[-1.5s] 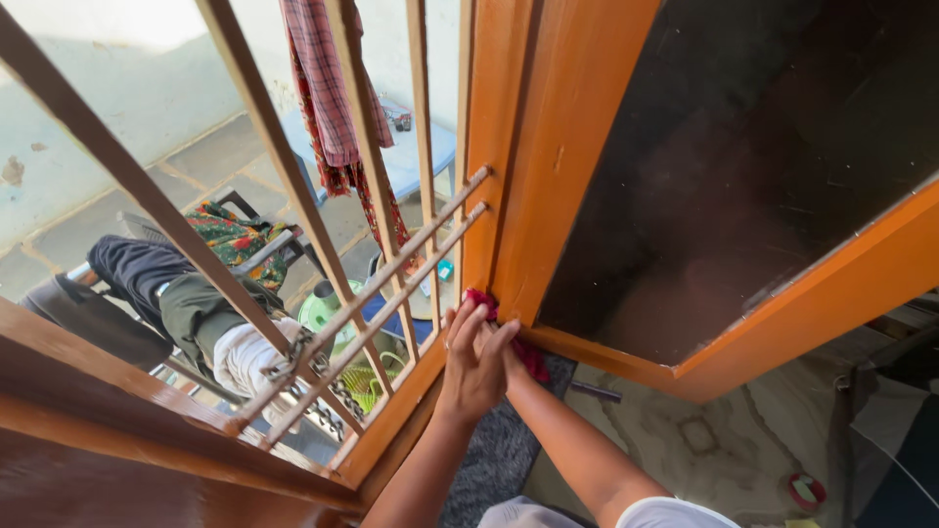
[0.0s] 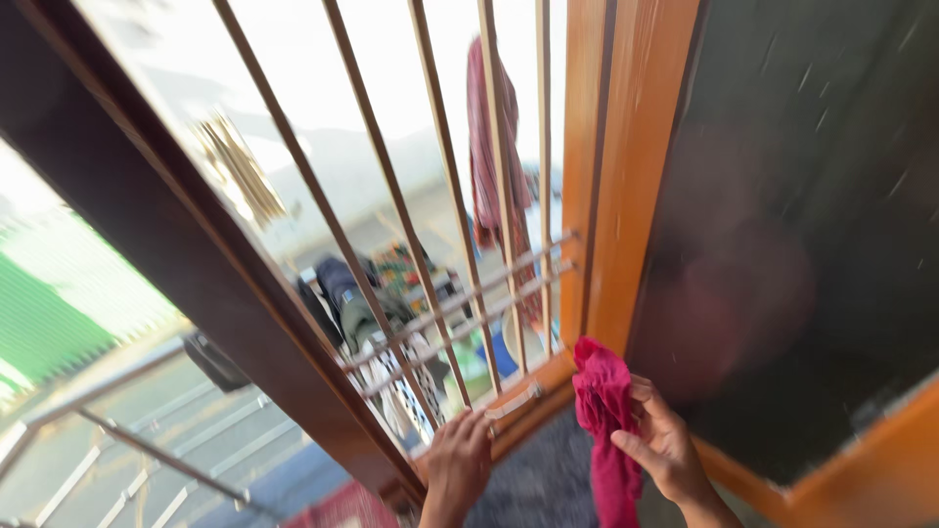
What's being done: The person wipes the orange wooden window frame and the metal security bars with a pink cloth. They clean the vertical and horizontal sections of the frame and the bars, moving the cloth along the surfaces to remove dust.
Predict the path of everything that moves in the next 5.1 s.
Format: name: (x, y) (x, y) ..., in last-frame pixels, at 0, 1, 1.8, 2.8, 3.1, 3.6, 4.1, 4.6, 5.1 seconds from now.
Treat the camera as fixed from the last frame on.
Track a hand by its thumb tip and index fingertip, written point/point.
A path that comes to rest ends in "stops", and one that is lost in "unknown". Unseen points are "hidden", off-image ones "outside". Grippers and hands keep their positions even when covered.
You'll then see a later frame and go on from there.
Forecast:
pink cloth: (606, 411) (301, 45) outside (286, 77) (418, 34) (435, 25) (317, 52) (346, 64) (292, 66)
left hand: (489, 435)/(490, 415) (202, 103)/(201, 104) (201, 112)/(184, 107) (221, 122)/(197, 110) (212, 123)/(184, 113) (218, 118)/(200, 119) (228, 117)/(198, 98) (236, 110)/(206, 103) (241, 107)/(211, 89)
right hand: (615, 433)/(611, 381) outside outside outside outside outside outside outside outside

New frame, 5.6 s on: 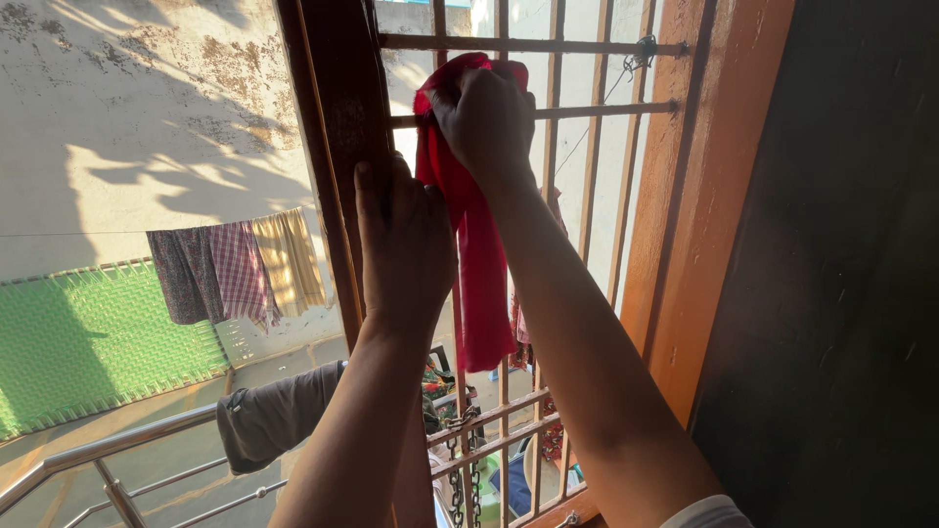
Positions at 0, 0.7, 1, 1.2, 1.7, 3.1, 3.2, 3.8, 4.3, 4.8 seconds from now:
pink cloth: (467, 205) (460, 238) (434, 242) (457, 209) (509, 210) (507, 306) (503, 348) (535, 510) outside outside
orange wooden window shutter with frosted glass: (839, 264) (839, 264) (839, 264) (839, 264) (839, 264) (839, 264) (839, 264) (839, 264) (839, 264) outside
left hand: (433, 209)/(409, 196) (406, 212)/(411, 185) (413, 207)/(399, 174) (400, 206)/(395, 180) (399, 223)/(398, 190) (418, 246)/(407, 229) (423, 262)/(412, 239) (471, 368)/(448, 329) (672, 515)/(640, 448) outside
right hand: (431, 94)/(455, 97) (405, 129)/(388, 102) (385, 146)/(387, 108) (433, 118)/(441, 90) (513, 114)/(512, 97) (529, 230)/(533, 222) (525, 279)/(532, 269) (550, 473)/(544, 467) outside outside

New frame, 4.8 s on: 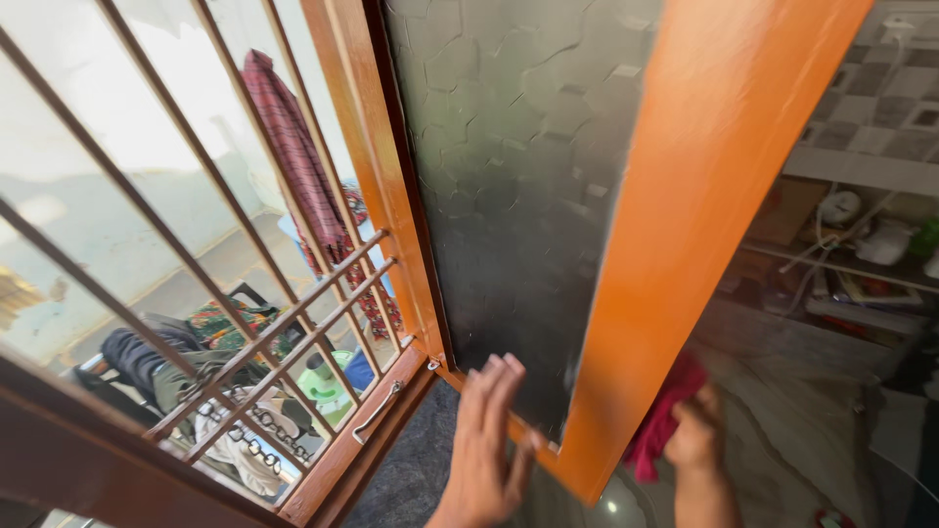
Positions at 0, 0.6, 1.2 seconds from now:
pink cloth: (668, 403) (388, 444) (210, 320)
orange wooden window shutter with frosted glass: (536, 183) (251, 186) (207, 241)
left hand: (539, 433)/(510, 371) (309, 450)/(218, 434) (148, 441)/outside
right hand: (675, 401)/(661, 362) (387, 442)/(368, 422) (205, 286)/(199, 275)

